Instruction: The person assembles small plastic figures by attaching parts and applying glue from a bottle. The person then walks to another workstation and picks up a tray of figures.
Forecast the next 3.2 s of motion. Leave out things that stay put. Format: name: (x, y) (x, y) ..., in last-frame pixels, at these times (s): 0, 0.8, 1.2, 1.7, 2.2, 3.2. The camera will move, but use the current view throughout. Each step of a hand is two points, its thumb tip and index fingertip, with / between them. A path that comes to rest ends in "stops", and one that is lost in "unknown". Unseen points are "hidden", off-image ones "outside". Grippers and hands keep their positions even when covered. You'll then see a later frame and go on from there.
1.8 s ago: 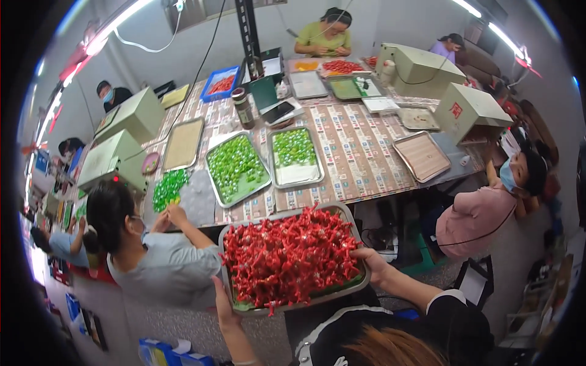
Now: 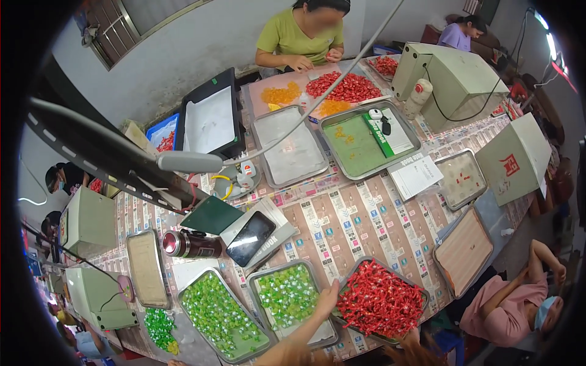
metal tray of red plastic figures: (380, 300) (382, 299) (382, 300) (383, 300) (382, 313) outside
left hand: (336, 280)/(339, 294) (338, 287)/(338, 300) (336, 288)/(337, 302) (336, 287)/(336, 298) (328, 288)/(330, 294) outside

